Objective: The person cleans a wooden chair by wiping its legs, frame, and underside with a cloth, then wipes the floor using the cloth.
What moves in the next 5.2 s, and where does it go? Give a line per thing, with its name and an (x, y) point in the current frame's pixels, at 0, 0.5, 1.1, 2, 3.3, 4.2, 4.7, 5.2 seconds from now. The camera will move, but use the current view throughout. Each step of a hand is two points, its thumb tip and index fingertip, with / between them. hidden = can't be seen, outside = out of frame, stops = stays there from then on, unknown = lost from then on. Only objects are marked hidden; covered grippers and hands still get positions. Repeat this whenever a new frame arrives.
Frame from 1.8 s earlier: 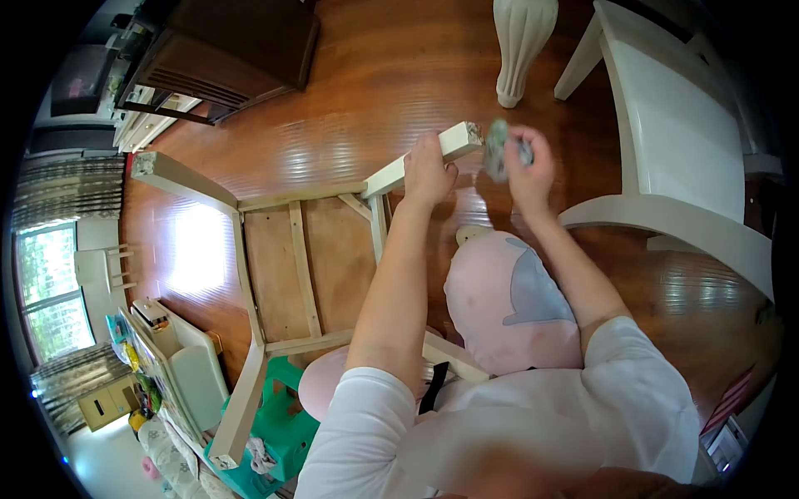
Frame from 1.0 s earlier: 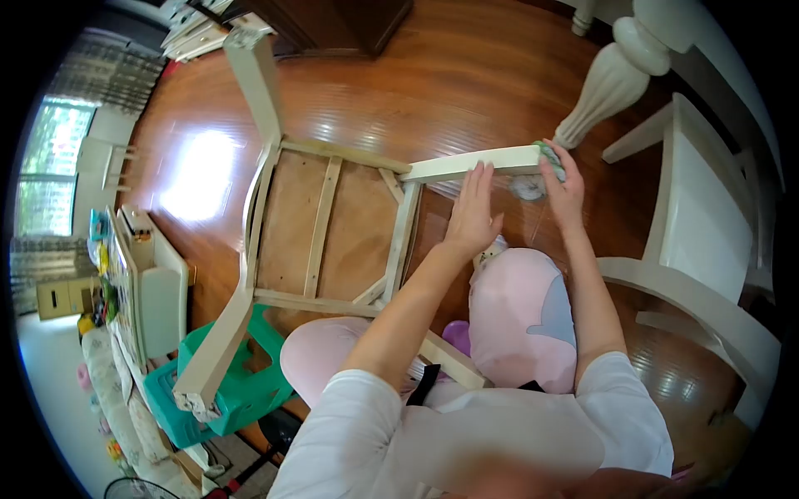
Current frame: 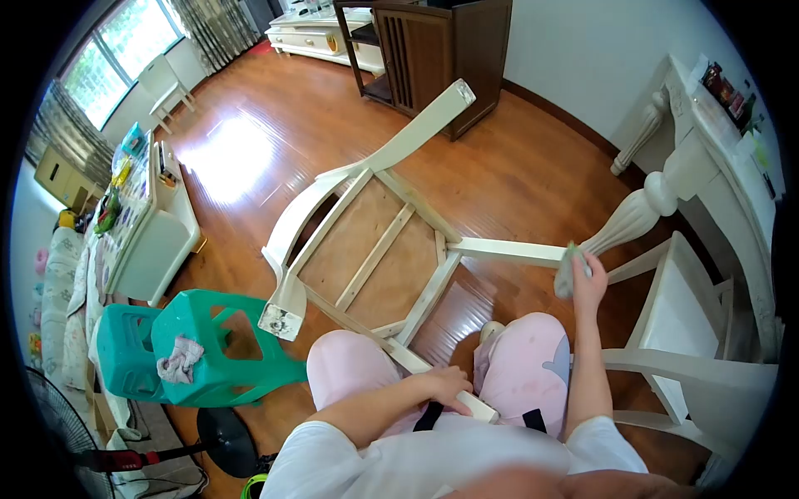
white wooden chair: (377, 256) (374, 254) (374, 253) (365, 246) (367, 256) (386, 271) (386, 272) (376, 266)
green and grey cleaning cloth: (571, 268) (464, 91) (486, 96) (368, 258) (399, 347) (522, 405) (504, 413) (491, 409)
left hand: (466, 417)/(467, 390) (470, 418)/(467, 392) (468, 418)/(465, 393) (468, 419)/(467, 393) (471, 413)/(464, 393) (454, 408)/(462, 393) stops
right hand: (573, 258)/(573, 251) (458, 93)/(458, 79) (484, 95)/(481, 79) (373, 267)/(359, 244) (407, 347)/(402, 339) (526, 411)/(524, 403) (504, 414)/(503, 403) (474, 415)/(478, 403)

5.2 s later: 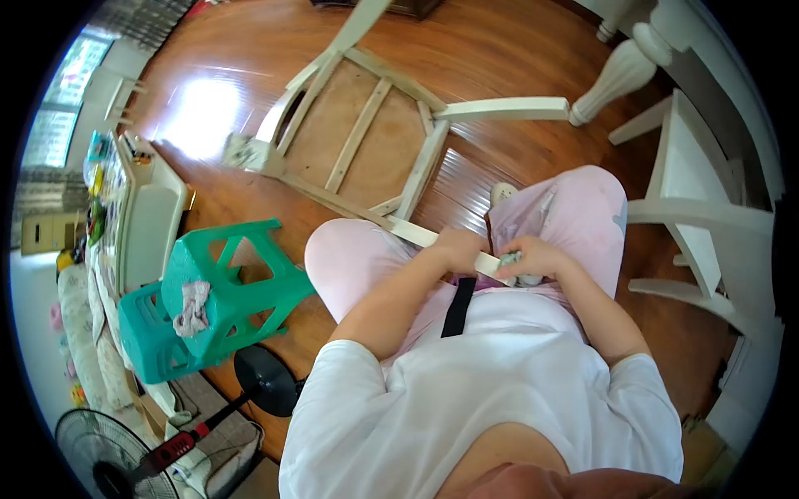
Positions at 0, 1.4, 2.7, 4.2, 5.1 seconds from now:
white wooden chair: (358, 135) (336, 156) (361, 127) (361, 125) (353, 129)
green and grey cleaning cloth: (517, 268) (524, 263) (518, 253) (513, 252) (513, 249)
left hand: (471, 276)/(485, 258) (301, 151)/(262, 147) (349, 162)/(344, 160) (347, 159)/(344, 158) (290, 179)/(316, 170)
right hand: (499, 278)/(501, 264) (507, 266)/(507, 249) stops

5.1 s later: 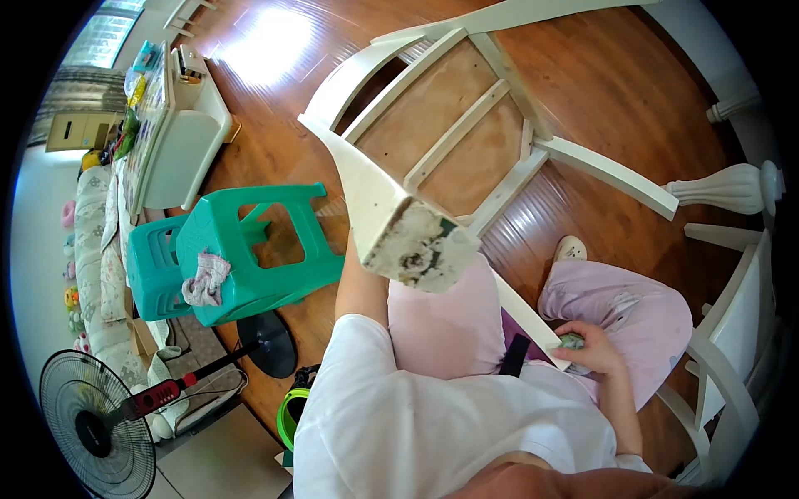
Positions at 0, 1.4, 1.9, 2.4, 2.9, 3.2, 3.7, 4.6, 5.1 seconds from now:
white wooden chair: (449, 137) (459, 136) (460, 136) (457, 136) (457, 137) (458, 137) (460, 137) (467, 136) (469, 136)
left hand: (354, 165)/(386, 160) (387, 172)/(396, 164) (392, 175)/(389, 163) (395, 180)/(386, 162) stops

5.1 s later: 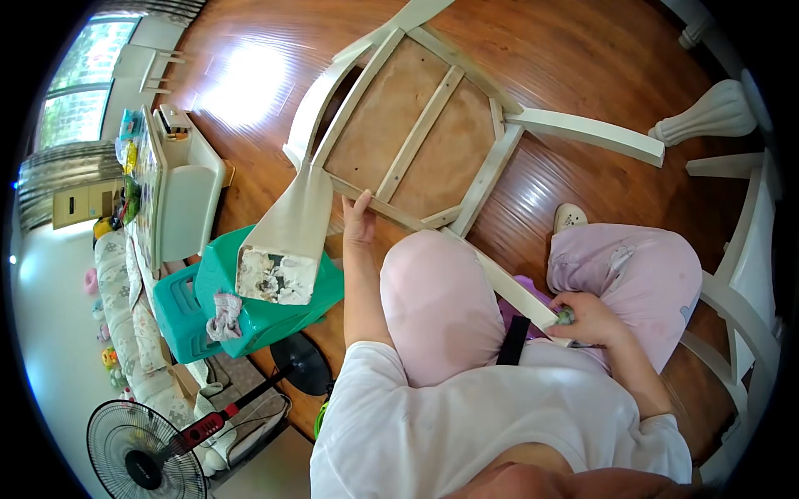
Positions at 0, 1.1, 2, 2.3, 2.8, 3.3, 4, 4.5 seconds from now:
left hand: (368, 193)/(355, 177) (332, 187)/(338, 166) (339, 192)/(341, 175) (342, 188)/(339, 172) (338, 192)/(335, 175) (366, 199)/(361, 184) (417, 234)/(411, 233) (448, 229)/(450, 216)

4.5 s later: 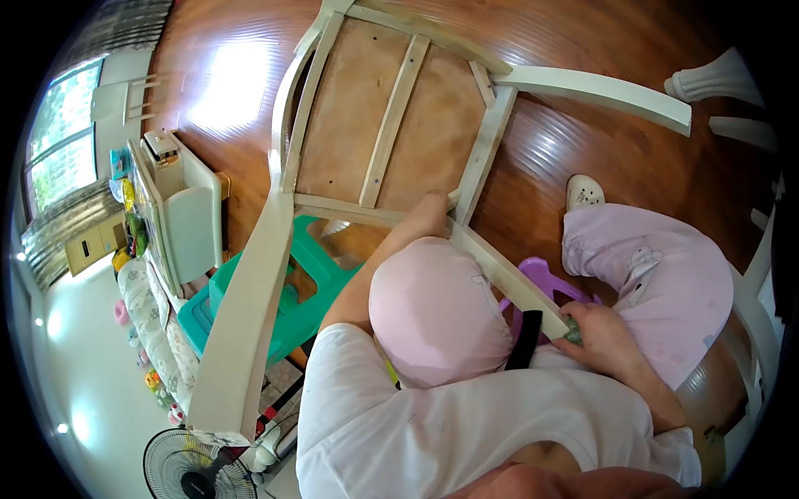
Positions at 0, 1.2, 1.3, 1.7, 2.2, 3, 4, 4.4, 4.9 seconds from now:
white wooden chair: (392, 122) (389, 123) (389, 124) (386, 128) (383, 132) (366, 134) (339, 158) (324, 165) (301, 159)
green and grey cleaning cloth: (572, 331) (571, 330) (571, 331) (571, 331) (573, 332) (606, 338) (626, 346) (611, 360) (591, 293)
left hand: (445, 223)/(447, 206) (446, 199)/(440, 187) (414, 203)/(412, 191) (328, 216)/(327, 202) (337, 202)/(322, 186) (306, 162)/(301, 156) (308, 140)/(299, 140) (290, 145)/(281, 140) (260, 153)/(239, 157)
right hand: (560, 344)/(569, 318) (560, 345)/(568, 318) (560, 346)/(569, 319) (558, 346)/(566, 320) (559, 349)/(566, 319) (584, 354)/(584, 318) (607, 380)/(626, 339) (586, 382)/(603, 352) (572, 312)/(581, 280)

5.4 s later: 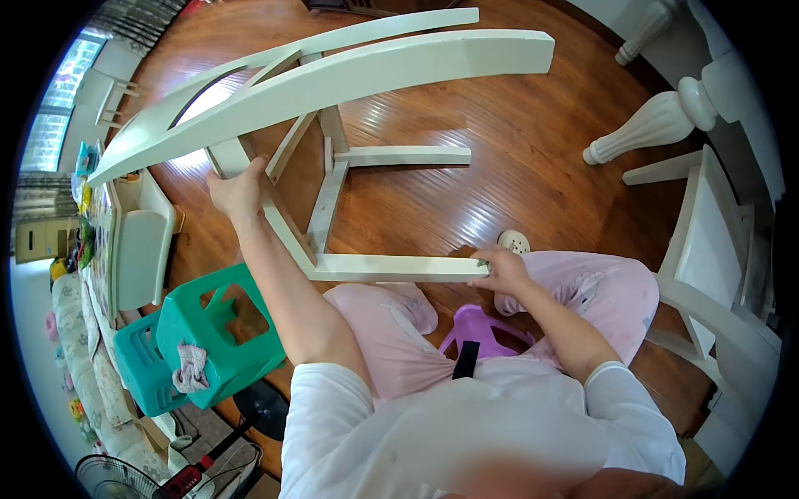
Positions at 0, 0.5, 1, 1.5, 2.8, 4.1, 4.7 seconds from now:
white wooden chair: (290, 152) (290, 151) (294, 138) (287, 120) (316, 107) (309, 104) (274, 119)
green and grey cleaning cloth: (483, 264) (478, 266) hidden hidden hidden (495, 212) (435, 159)
left hand: (264, 158)/(228, 160) (280, 175)/(240, 168) (289, 186)/(243, 176) (288, 177)/(237, 167) (343, 183)/(303, 178) (313, 176)/(280, 167) (310, 175)/(269, 171)
right hand: (474, 283)/(475, 261) (469, 283)/(471, 262) (467, 282)/(469, 262) (450, 267)/(453, 248) (458, 235)/(463, 221) (488, 187)/(492, 186) (438, 198)/(430, 160)

